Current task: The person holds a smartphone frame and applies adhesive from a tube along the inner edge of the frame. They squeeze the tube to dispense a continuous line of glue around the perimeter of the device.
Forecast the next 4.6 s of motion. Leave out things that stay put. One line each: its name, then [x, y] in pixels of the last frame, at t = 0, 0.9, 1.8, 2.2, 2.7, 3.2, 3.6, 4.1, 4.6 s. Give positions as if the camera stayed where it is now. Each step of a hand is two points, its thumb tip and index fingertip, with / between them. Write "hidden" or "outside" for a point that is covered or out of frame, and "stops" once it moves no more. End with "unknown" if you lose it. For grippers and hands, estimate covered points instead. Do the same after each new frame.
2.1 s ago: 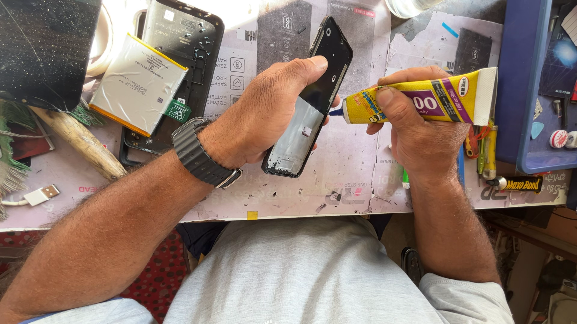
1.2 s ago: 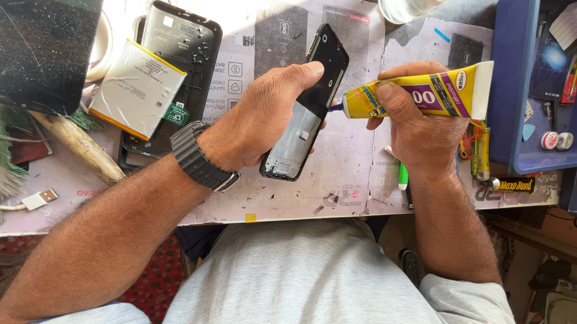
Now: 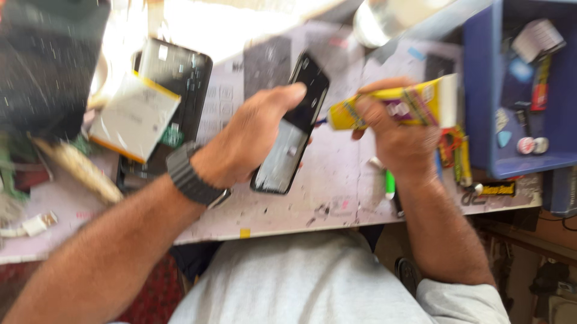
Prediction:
yellow adhesive tube with blue nozzle: [395, 106] [400, 112] [408, 105] [407, 102] [405, 106] [407, 104] [411, 100] [405, 109] [413, 99]
left hand: [296, 87]/[318, 110] [306, 91]/[328, 119] [293, 87]/[312, 116] [292, 87]/[312, 121] [293, 89]/[312, 121] [293, 89]/[311, 119] stops
right hand: [363, 101]/[367, 93] [369, 106]/[371, 95] [374, 99]/[377, 92] [375, 98]/[379, 92] [373, 101]/[376, 96] [374, 98]/[379, 94] [378, 94]/[384, 88] [372, 103]/[375, 98] [380, 92]/[385, 88]

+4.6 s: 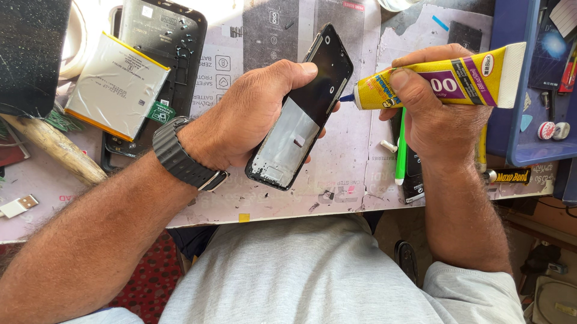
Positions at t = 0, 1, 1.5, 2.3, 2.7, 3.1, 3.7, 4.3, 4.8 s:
yellow adhesive tube with blue nozzle: [439, 84] [439, 83] [442, 78] [444, 80] [447, 76] [450, 73] [453, 70] [445, 81] [449, 75]
right hand: [402, 74]/[408, 70] [401, 74]/[406, 69] [405, 71]/[414, 59] [405, 71]/[413, 59] [409, 66]/[416, 60] [413, 62]/[417, 59] [415, 59]/[423, 53] [406, 70]/[414, 65] [411, 63]/[417, 60]

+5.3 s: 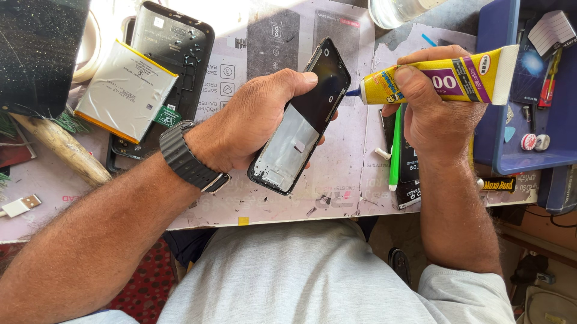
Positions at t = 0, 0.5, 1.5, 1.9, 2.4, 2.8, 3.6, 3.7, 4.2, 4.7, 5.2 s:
left hand: [308, 78]/[330, 115] [308, 78]/[330, 114] [308, 78]/[331, 114] [309, 78]/[331, 114] [310, 79]/[331, 113] [310, 79]/[331, 114] [305, 75]/[336, 104] [305, 76]/[337, 103] [302, 72]/[336, 100] [299, 67]/[334, 101] [303, 75]/[336, 104]
right hand: [405, 71]/[413, 66] [408, 69]/[417, 63] [408, 67]/[416, 62] [411, 64]/[419, 60] [412, 62]/[421, 57] [411, 63]/[419, 58] [411, 61]/[422, 52] [410, 62]/[421, 54] [410, 67]/[419, 58] [404, 78]/[409, 73] [410, 68]/[419, 59]

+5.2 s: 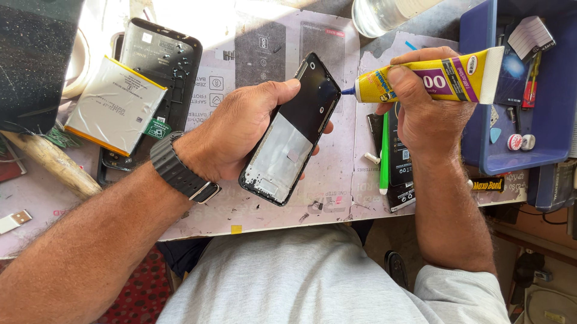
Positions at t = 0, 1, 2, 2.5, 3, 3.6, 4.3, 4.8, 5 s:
black and silver smartphone frame: [291, 129] [291, 133] [292, 146] [290, 149] [290, 147] [289, 150] stops
yellow adhesive tube with blue nozzle: [429, 80] [426, 91] [431, 133] [429, 131] [428, 135] [424, 133] stops
left hand: [292, 82]/[326, 108] [293, 80]/[328, 110] [301, 99]/[328, 131] [301, 101]/[329, 131] [299, 99]/[328, 131] [300, 101]/[326, 132] stops
right hand: [397, 71]/[405, 62] [395, 77]/[401, 71] [399, 112]/[405, 102] [396, 110]/[403, 100] [396, 114]/[402, 104] [393, 112]/[399, 103] [390, 107]/[395, 97] stops

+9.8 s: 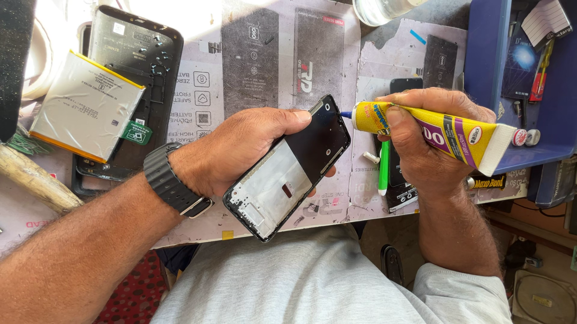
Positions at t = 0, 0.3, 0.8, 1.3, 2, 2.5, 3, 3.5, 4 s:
left hand: [303, 115]/[329, 148] [304, 115]/[331, 147] [303, 113]/[329, 146] [302, 115]/[329, 148] [306, 117]/[335, 148] [306, 120]/[335, 150] [315, 138]/[336, 155] [312, 132]/[335, 154] [314, 137]/[336, 155]

